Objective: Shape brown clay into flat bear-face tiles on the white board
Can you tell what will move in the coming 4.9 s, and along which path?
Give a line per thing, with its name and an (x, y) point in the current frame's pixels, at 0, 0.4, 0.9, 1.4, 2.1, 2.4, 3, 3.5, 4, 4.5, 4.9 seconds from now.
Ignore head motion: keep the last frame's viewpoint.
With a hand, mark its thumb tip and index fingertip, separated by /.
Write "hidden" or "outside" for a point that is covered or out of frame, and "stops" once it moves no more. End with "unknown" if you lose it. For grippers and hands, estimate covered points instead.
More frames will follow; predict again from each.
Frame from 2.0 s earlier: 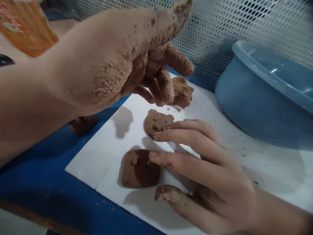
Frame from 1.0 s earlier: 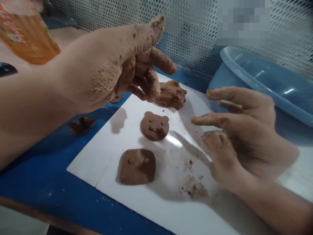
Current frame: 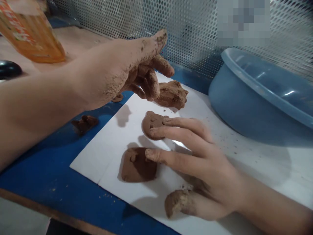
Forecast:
left hand: (155, 28)/(169, 76) (156, 33)/(169, 78) (162, 35)/(168, 76) (158, 30)/(165, 71) (159, 77)/(154, 76) (155, 94)/(154, 81) (153, 102)/(152, 89) (155, 97)/(146, 86) unknown
right hand: (163, 211)/(148, 155) (161, 188)/(153, 156) (161, 204)/(153, 159) (203, 141)/(188, 137) (199, 102)/(196, 99) (182, 99)/(183, 87) (178, 92)/(176, 94) (187, 88)/(183, 88) (196, 86)/(195, 74) (179, 100)/(193, 93) (192, 99)/(202, 69)

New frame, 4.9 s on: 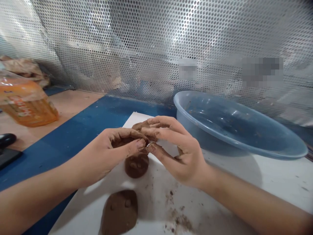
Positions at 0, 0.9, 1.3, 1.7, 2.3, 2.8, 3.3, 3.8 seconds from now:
tiny bit of brown clay: (147, 142) (154, 137) (156, 132) (153, 135) (153, 136) (150, 139) (149, 146) (147, 142)
left hand: (150, 143)/(150, 138) (135, 132)/(131, 134) (130, 140)/(128, 143) (130, 141)/(125, 141) (129, 137)/(124, 139) (127, 136)/(123, 137) (128, 137)/(124, 138) (131, 139)/(125, 139)
right hand: (149, 146)/(142, 136) (153, 136)/(157, 131) (155, 133)/(155, 132) (150, 139)/(153, 138) (151, 139)/(153, 138) (150, 139)/(149, 139) (144, 149)/(150, 147) (145, 144)/(145, 143)

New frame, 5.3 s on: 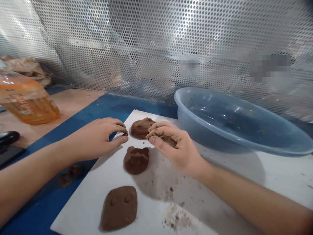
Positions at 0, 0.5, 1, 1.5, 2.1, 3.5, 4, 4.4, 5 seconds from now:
tiny bit of brown clay: (147, 138) (147, 147) (146, 144) (147, 147) hidden hidden hidden hidden hidden
left hand: (132, 138)/(129, 136) (131, 134)/(127, 132) (144, 135)/(145, 138) (151, 147)/(148, 150) (142, 128)/(145, 131) (129, 113)/(149, 129) (128, 114)/(148, 130) (127, 111)/(146, 128) (124, 106)/(153, 130)
right hand: (149, 138)/(147, 141) (143, 149)/(148, 148) (143, 144)/(143, 131) (143, 148)/(146, 130) (143, 150)/(143, 126) (143, 153)/(145, 115) (145, 152)/(143, 121) stops

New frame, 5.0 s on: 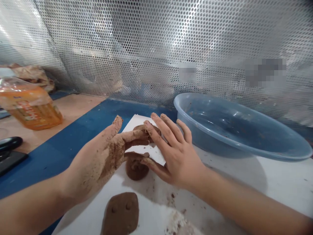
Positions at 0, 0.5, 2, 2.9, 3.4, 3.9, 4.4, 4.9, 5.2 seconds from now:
left hand: (127, 113)/(154, 135) (132, 122)/(153, 137) (131, 131)/(156, 137) (115, 109)/(154, 127) (120, 110)/(155, 130) (118, 110)/(156, 130) (115, 108)/(154, 130) (114, 106)/(154, 129) (119, 111)/(156, 131)
right hand: (146, 155)/(145, 124) (148, 152)/(144, 128) (146, 156)/(147, 122) (148, 155)/(147, 122) (146, 159)/(142, 125) (143, 163)/(149, 119) (145, 156)/(145, 121) (149, 153)/(149, 120) (144, 161)/(140, 127)

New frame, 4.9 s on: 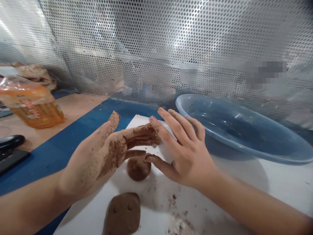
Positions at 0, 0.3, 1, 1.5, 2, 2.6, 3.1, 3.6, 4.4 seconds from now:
left hand: (117, 106)/(156, 130) (122, 111)/(159, 132) (115, 110)/(158, 129) (122, 110)/(158, 134) stops
right hand: (150, 153)/(151, 120) (146, 161)/(143, 127) (149, 155)/(149, 122) (148, 157)/(147, 123) (147, 160)/(144, 128) (147, 159)/(144, 127) (146, 161)/(142, 129) (147, 159)/(145, 123) (146, 159)/(144, 126)

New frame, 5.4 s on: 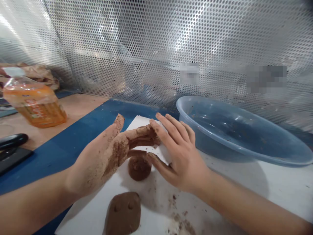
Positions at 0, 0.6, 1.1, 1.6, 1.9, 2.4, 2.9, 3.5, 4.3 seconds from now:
left hand: (125, 112)/(158, 133) (128, 114)/(158, 133) (127, 114)/(158, 133) (124, 116)/(156, 131) (132, 131)/(157, 136) (122, 112)/(158, 130) (114, 106)/(158, 129) (108, 105)/(157, 127) (105, 105)/(157, 126)
right hand: (149, 156)/(148, 125) (148, 156)/(146, 127) (148, 156)/(145, 128) (151, 150)/(151, 123) (150, 153)/(148, 124) (151, 153)/(150, 119) (150, 153)/(151, 119) (147, 159)/(146, 122) (149, 154)/(150, 121)

